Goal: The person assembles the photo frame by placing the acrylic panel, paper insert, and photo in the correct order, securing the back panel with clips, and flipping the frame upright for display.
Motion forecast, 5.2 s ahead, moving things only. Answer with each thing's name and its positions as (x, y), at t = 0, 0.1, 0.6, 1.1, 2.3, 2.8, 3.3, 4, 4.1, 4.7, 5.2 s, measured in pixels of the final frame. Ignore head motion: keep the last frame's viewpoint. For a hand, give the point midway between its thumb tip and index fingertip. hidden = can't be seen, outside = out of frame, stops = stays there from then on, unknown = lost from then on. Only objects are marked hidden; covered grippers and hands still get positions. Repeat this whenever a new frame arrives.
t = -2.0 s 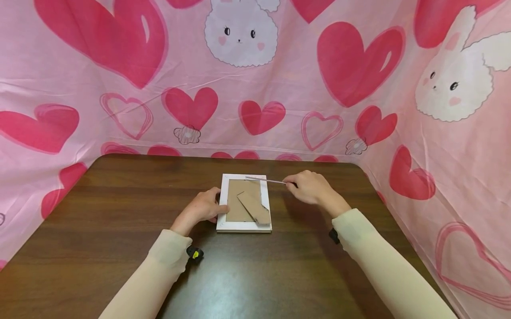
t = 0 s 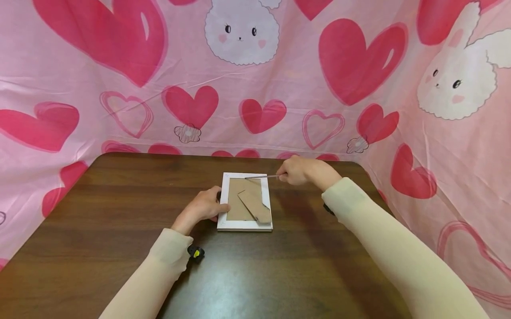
screwdriver with black and yellow handle: (276, 175) (275, 174) (272, 176) (272, 181) (270, 187) (267, 194) (266, 196) stops
right hand: (279, 181) (280, 180) (276, 181) (273, 184) (273, 193) (272, 201) (272, 206) stops

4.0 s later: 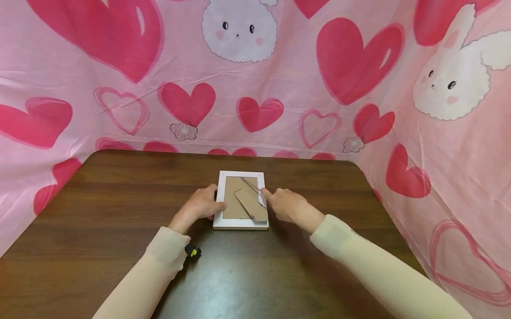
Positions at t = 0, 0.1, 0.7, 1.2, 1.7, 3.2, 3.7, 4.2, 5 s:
screwdriver with black and yellow handle: (263, 193) (263, 194) (262, 196) (261, 196) (261, 196) (256, 198) stops
right hand: (269, 202) (269, 202) (268, 204) (267, 204) (268, 205) (257, 203) (258, 204) (260, 206) (260, 209)

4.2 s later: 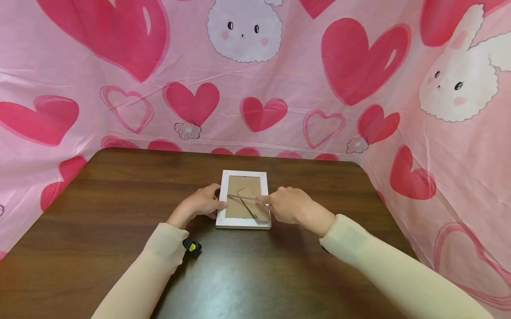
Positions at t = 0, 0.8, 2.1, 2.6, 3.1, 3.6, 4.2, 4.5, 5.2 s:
screwdriver with black and yellow handle: (259, 199) (259, 201) (260, 206) (259, 208) (259, 208) (274, 199) (285, 210) stops
right hand: (263, 206) (263, 208) (265, 213) (263, 216) (263, 215) (275, 205) (298, 214) (298, 218) (298, 219)

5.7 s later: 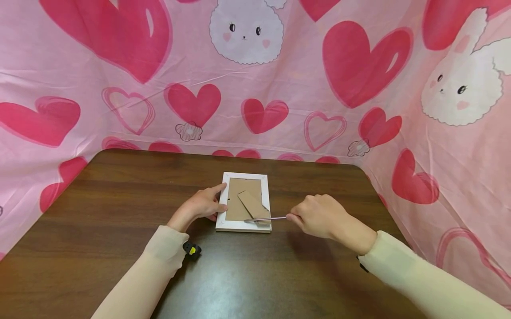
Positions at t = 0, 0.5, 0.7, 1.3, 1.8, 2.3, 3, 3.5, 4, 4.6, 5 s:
screwdriver with black and yellow handle: (285, 217) (284, 216) (283, 215) (282, 217) (282, 220) (282, 222) (282, 223) (292, 204) (297, 203) (294, 207) (294, 207)
right hand: (297, 223) (292, 222) (290, 220) (289, 221) (289, 226) (289, 231) (292, 235) (300, 213) (302, 211) (299, 213) (298, 214)

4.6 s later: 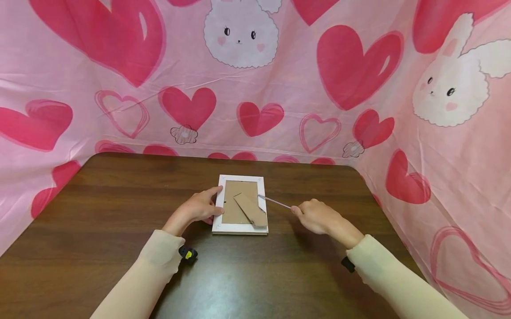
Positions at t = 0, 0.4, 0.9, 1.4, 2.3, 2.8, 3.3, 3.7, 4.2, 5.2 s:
screwdriver with black and yellow handle: (291, 208) (290, 209) (291, 207) (290, 209) (286, 205) (284, 204) (283, 204) (285, 206) (304, 192) (305, 188)
right hand: (295, 215) (295, 215) (296, 215) (296, 218) (296, 215) (293, 211) (292, 213) (296, 215) (309, 199) (309, 191)

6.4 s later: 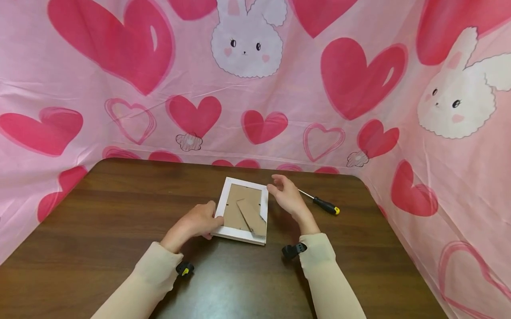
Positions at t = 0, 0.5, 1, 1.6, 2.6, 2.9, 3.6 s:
white photo frame with cardboard back: (243, 209) (243, 204) (243, 199) (248, 195) (262, 204) (257, 207) (255, 209)
left hand: (217, 222) (219, 209) (226, 199) (242, 204) (257, 232) (246, 222) (236, 223)
right hand: (270, 181) (269, 180) (267, 177) (270, 173) (280, 177) (279, 180) (275, 190)

